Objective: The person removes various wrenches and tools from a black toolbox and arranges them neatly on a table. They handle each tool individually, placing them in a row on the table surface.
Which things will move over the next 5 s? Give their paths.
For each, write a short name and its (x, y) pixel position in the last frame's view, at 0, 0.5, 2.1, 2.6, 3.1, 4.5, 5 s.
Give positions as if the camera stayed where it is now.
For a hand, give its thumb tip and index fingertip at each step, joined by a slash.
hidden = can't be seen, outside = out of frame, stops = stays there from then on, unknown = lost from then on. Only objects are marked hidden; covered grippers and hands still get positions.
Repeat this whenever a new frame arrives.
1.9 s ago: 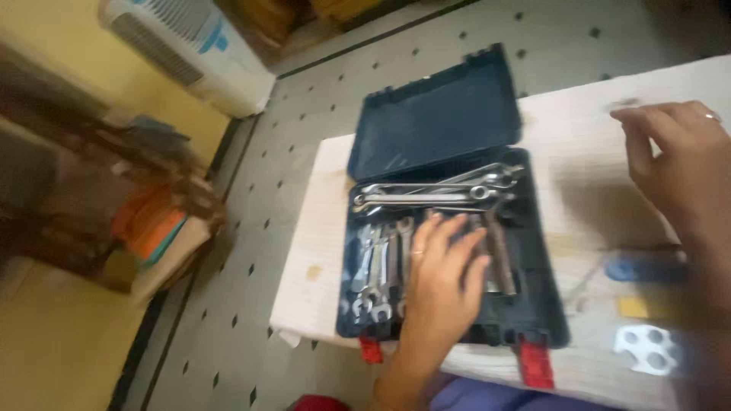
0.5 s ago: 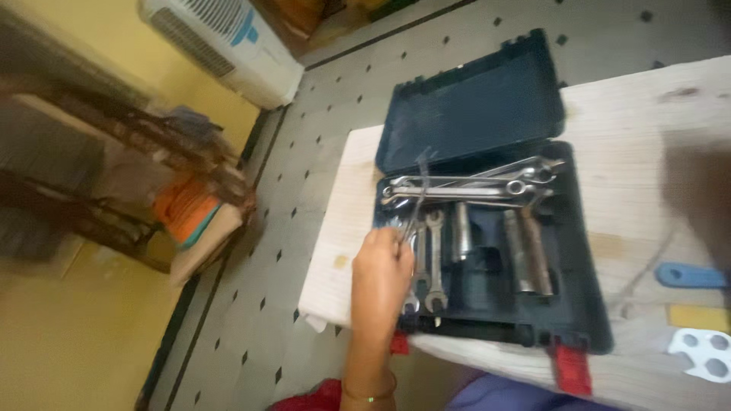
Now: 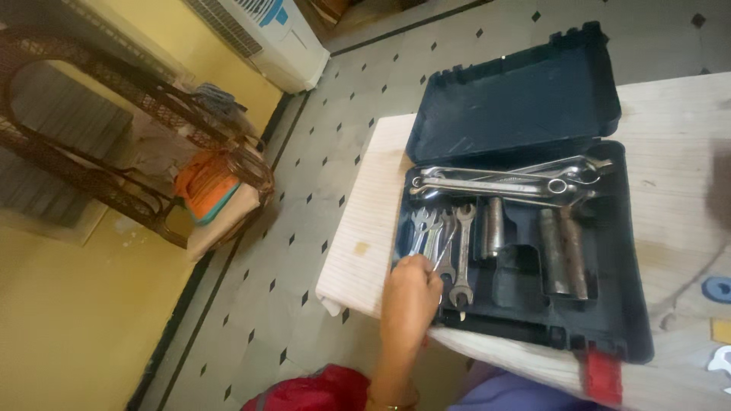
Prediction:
small thin metal wrench: (443, 253) (455, 245) stops
blue plastic-handled tool: (718, 290) (718, 290) (620, 217) (426, 249) (476, 241) stops
yellow flat tool: (721, 330) (721, 330) (721, 330) (721, 330) (721, 330) (475, 190) (411, 250)
left hand: (431, 273)/(427, 272) (510, 265)/(503, 256) (549, 264)/(534, 238) (427, 282)/(410, 276) (593, 313)/(592, 303) (458, 249)/(458, 236) (406, 280)/(400, 261)

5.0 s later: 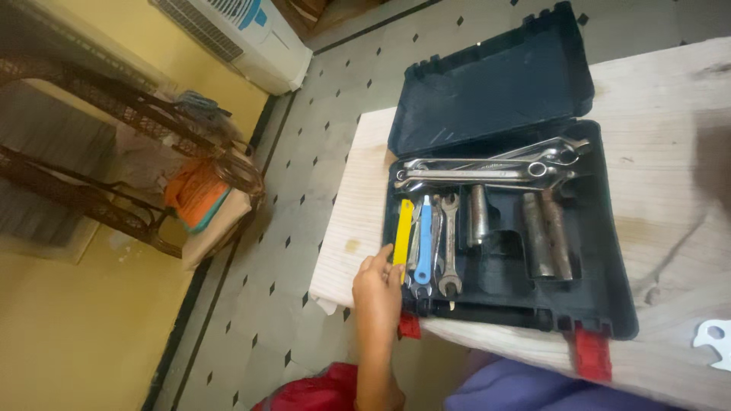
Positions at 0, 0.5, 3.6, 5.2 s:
yellow flat tool: (402, 240) (401, 222) stops
flat multi-hole wrench: (714, 344) (714, 344) (408, 230) (419, 225)
left hand: (397, 270)/(390, 251) (455, 256)/(450, 239) (392, 246)/(391, 242) (467, 172)/(480, 151)

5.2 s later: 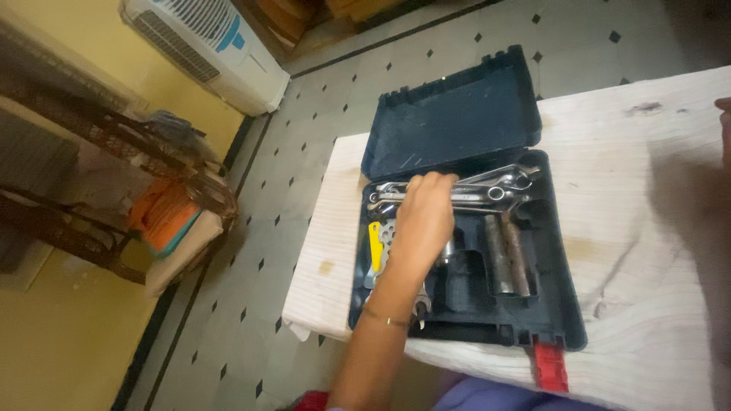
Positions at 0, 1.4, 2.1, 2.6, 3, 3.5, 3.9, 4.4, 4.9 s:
bright silver ring spanner: (440, 185) (526, 196) outside outside outside stops
steel ring spanner: (457, 198) (457, 198) (457, 198) (457, 198) (457, 198) (457, 198) (427, 193) (429, 193) (438, 184)
left hand: (441, 198)/(451, 178) (552, 217)/(571, 207) (474, 162)/(468, 130) (475, 161)/(476, 140) (440, 146)/(440, 123) (366, 168)/(361, 154) (364, 182)/(366, 172) (368, 180)/(368, 165) (367, 182)/(369, 166)
right hand: (725, 111)/(712, 104) (592, 245)/(587, 201) outside outside outside (598, 254)/(605, 227) (464, 196)/(461, 184) (468, 198)/(464, 188) (474, 194)/(476, 190)

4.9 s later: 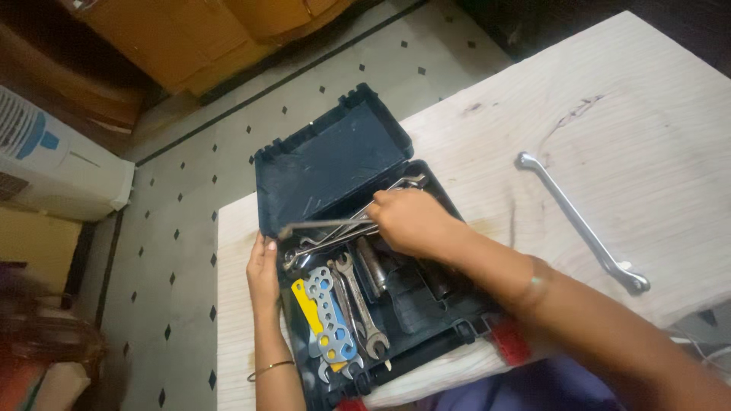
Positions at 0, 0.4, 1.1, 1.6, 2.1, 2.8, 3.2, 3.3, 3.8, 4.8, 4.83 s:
steel ring spanner: (348, 224) (587, 158) (594, 214) (588, 205) (575, 203) (587, 219) (588, 220) (588, 220) (614, 217) (599, 222) (598, 222)
right hand: (382, 222)/(382, 217) (606, 206)/(607, 205) (635, 235)/(630, 231) (603, 235)/(607, 224) (598, 240)/(599, 222) (599, 275)/(614, 272) (611, 263)/(608, 249) (613, 261)/(610, 245) (618, 254)/(627, 235) (612, 264)/(612, 246) (613, 265)/(613, 244)

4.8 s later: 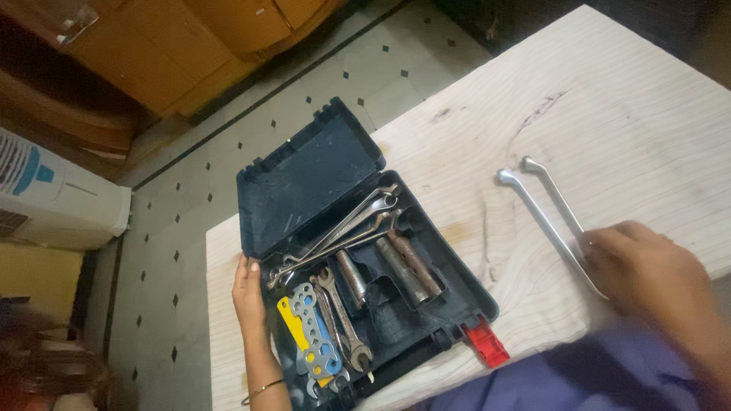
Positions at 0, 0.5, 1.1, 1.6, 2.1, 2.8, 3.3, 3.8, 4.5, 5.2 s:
large offset ring spanner: (339, 225) (339, 225) (339, 225) (339, 225) (339, 225) (338, 227) (343, 221) (409, 172) (705, 147) (700, 137)
right hand: (590, 261)/(589, 240) (564, 260)/(585, 254) (582, 246)/(594, 241) (591, 251)/(598, 239) (581, 243)/(589, 226) (340, 227)/(331, 221) (341, 225)/(339, 222) (422, 180)/(416, 178) (712, 158)/(712, 154) (594, 187)/(598, 169)

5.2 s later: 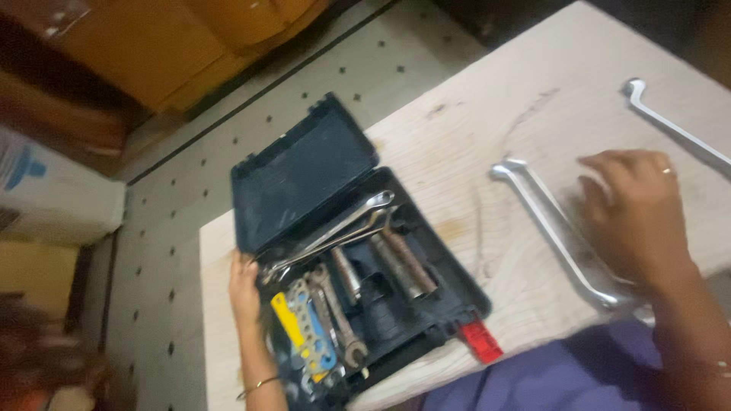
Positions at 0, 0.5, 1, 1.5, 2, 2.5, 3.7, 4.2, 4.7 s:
bright silver ring spanner: (549, 236) (549, 236) (549, 236) (549, 236) (549, 236) (549, 236) (532, 225) (583, 185) (587, 183)
steel ring spanner: (567, 226) (567, 226) (567, 226) (567, 226) (567, 226) (574, 205) (609, 179) stops
large offset ring spanner: (688, 137) (694, 145) (700, 152) (666, 170) stops
right hand: (585, 186)/(588, 169) (535, 185)/(537, 160) (706, 167)/(714, 157) (677, 178)/(683, 174) (652, 198)/(666, 181) (574, 228)/(584, 229) (537, 236)/(539, 225) (582, 213)/(595, 203) (600, 197)/(609, 204)

